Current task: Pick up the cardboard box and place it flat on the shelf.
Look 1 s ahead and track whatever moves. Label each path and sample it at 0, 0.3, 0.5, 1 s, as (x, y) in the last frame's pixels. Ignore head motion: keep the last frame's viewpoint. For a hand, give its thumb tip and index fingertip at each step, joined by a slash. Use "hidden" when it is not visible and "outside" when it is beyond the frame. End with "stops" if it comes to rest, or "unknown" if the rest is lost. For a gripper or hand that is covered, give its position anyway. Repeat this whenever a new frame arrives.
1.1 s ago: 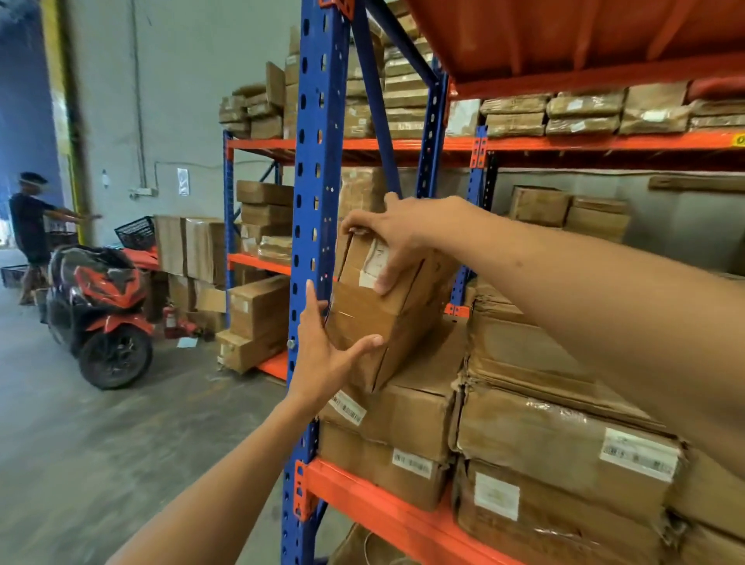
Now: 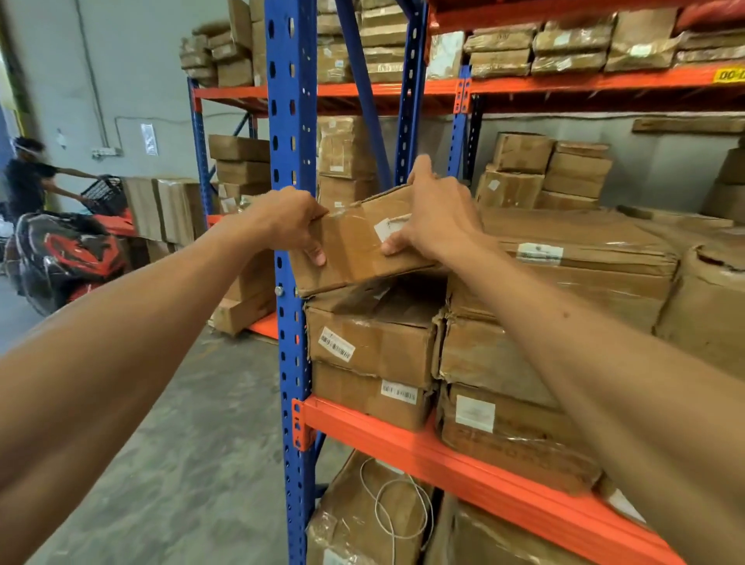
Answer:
brown cardboard box with white label: (361, 239) (371, 270) stops
left hand: (330, 264)/(326, 225) (334, 261)/(344, 247) (344, 295)/(367, 247) (341, 291)/(368, 246)
right hand: (381, 249)/(415, 185) (399, 291)/(417, 264) (408, 289)/(429, 249) (409, 304)/(418, 261)

